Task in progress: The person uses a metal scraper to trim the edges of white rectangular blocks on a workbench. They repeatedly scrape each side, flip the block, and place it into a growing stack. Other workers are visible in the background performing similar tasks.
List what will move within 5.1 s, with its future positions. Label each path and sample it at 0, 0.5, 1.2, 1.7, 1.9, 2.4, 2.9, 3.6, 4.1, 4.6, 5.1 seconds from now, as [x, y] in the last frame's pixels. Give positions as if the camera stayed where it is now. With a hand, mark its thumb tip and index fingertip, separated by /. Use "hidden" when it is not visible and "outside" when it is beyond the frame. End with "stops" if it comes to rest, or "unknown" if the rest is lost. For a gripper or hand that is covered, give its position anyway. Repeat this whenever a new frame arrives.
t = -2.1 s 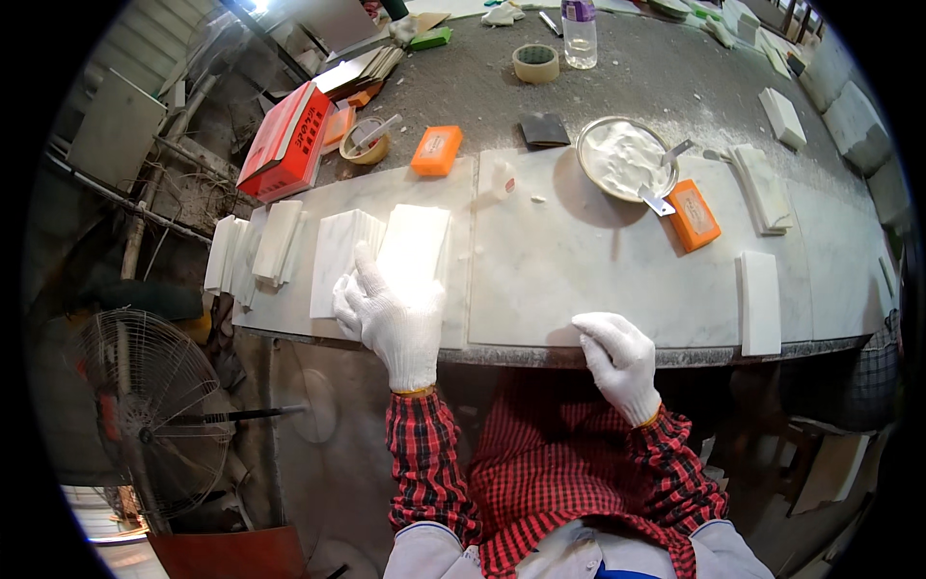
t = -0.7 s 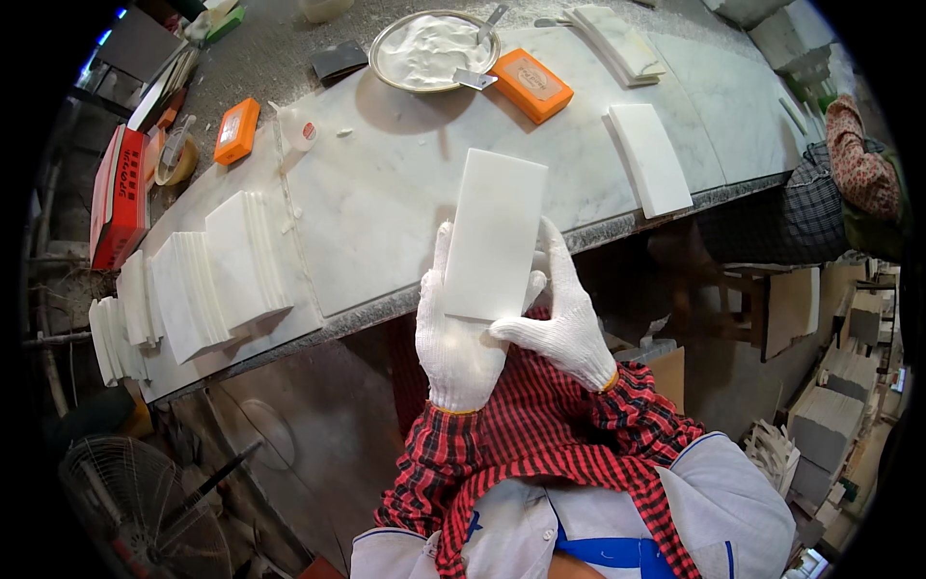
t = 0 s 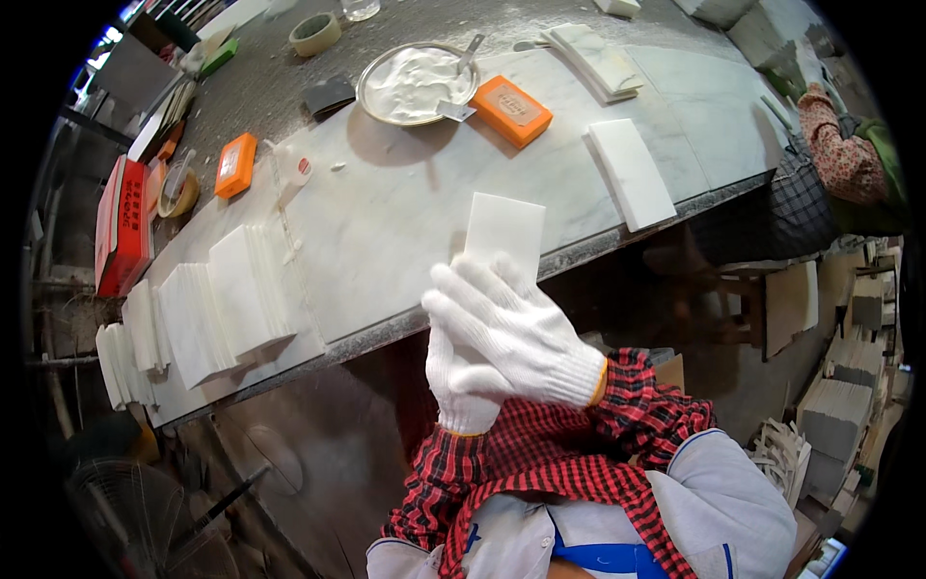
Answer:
plain white marble tile: [501, 253] [470, 256] [560, 242] [555, 264] [603, 215] hidden hidden [634, 164] stops
grey-veined marble tile: hidden hidden [779, 135] [779, 135] [779, 135] [779, 135] [758, 77] [550, 252] [454, 308] [470, 274] [461, 278]
left hand: [437, 317]/[457, 269] [430, 298]/[437, 247] [509, 336]/[511, 262] [377, 312]/[373, 272] [504, 256]/[465, 200] [686, 176]/[646, 86] [635, 132]/[589, 83] [428, 215]/[488, 177] [374, 249]/[459, 210] [393, 215]/[434, 209] [386, 218]/[429, 206]
right hand: [453, 381]/[437, 291] [491, 401]/[482, 347] [576, 275]/[536, 242] [544, 323]/[569, 249] [583, 275]/[622, 217] [613, 199]/[627, 176] [625, 214]/[642, 182] [567, 293]/[532, 285] [514, 325]/[485, 316] [502, 319]/[475, 302] [474, 337]/[462, 316]

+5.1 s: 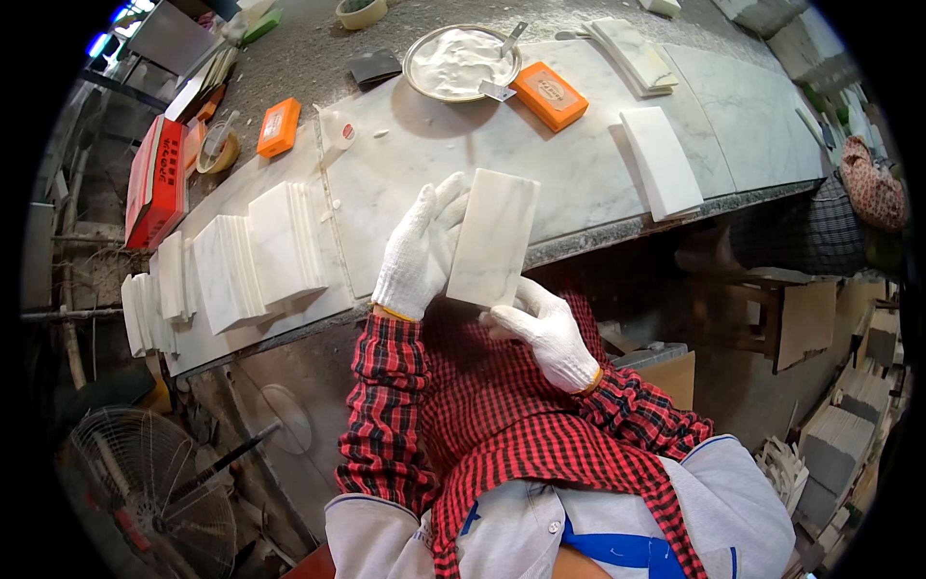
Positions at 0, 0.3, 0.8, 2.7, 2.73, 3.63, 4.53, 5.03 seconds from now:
grey-veined marble tile: [493, 239] [492, 239] [479, 235] [422, 97] [423, 95] [432, 74] [434, 79] [434, 84]
metal scraper blade: [496, 91] [496, 91] [496, 91] [506, 84] [507, 82] [506, 73] [512, 91] [502, 80]
left hand: [425, 184]/[466, 178] [454, 191]/[473, 182] [470, 205]/[477, 190] [462, 135]/[454, 116] [463, 132]/[455, 114] [466, 121]/[457, 101] [465, 123]/[455, 106] [464, 125]/[454, 109]
right hand: [498, 303]/[488, 284] [489, 308]/[481, 293] [504, 255]/[509, 241] [553, 82]/[540, 81] [556, 81]/[542, 79] [555, 67]/[538, 66] [556, 84]/[543, 80] [554, 72]/[538, 66]

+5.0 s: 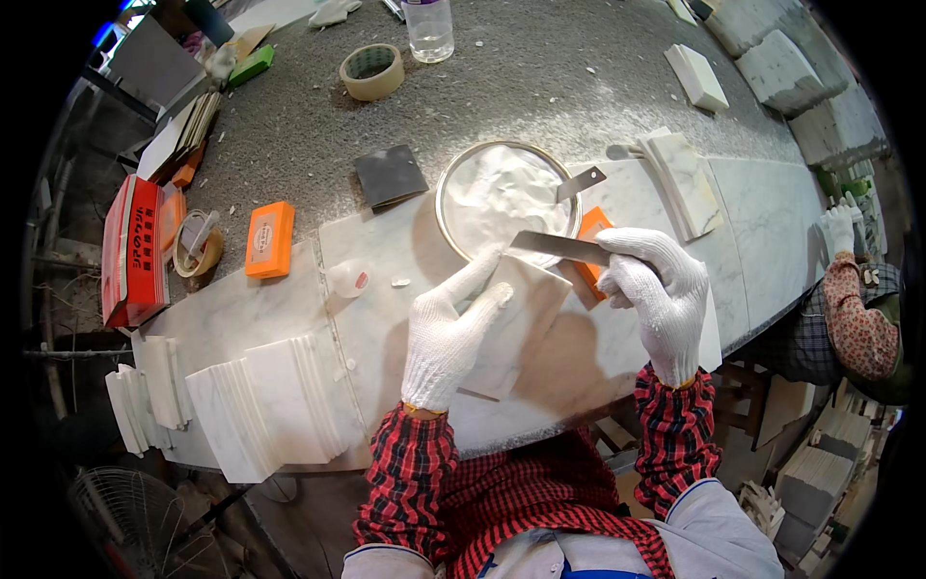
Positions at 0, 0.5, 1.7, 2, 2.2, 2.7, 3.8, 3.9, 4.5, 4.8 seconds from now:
grey-veined marble tile: [508, 326] [515, 325] [453, 403] [426, 430] [422, 429] [448, 421] [459, 413] stops
small translucent glue bottle: [349, 279] [349, 279] [349, 279] [349, 279] [356, 273] [499, 391] [504, 385] stops
left hand: [505, 290]/[489, 252] [510, 289]/[493, 254] [443, 372]/[428, 327] [412, 403]/[397, 361] [405, 404]/[391, 365] [439, 395]/[423, 354] [454, 390]/[434, 347] stops
right hand: [626, 256]/[606, 236] [621, 254]/[600, 241] [595, 266]/[603, 216] [411, 298]/[408, 239] [375, 279]/[372, 233] [516, 381]/[508, 355] [518, 371]/[520, 360] stops

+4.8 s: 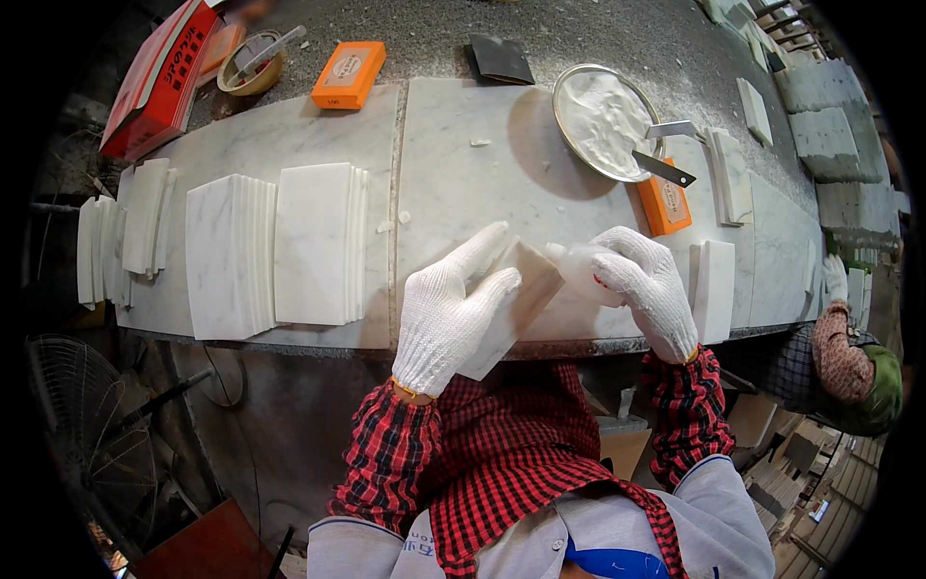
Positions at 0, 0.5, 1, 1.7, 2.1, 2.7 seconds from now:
grey-veined marble tile: [503, 307] [507, 307] [491, 334] [553, 292] [572, 241] [579, 230]
small translucent glue bottle: [586, 271] [590, 270] [471, 118] [439, 124] stops
left hand: [507, 277]/[492, 227] [512, 275]/[495, 227] [491, 296]/[461, 243] [568, 255]/[543, 208] [590, 204]/[563, 177] [593, 204]/[568, 177]
right hand: [598, 263]/[586, 262] [603, 258]/[589, 258] [463, 128]/[473, 112] [687, 188]/[702, 170] [685, 166]/[673, 162] [687, 170]/[669, 167]

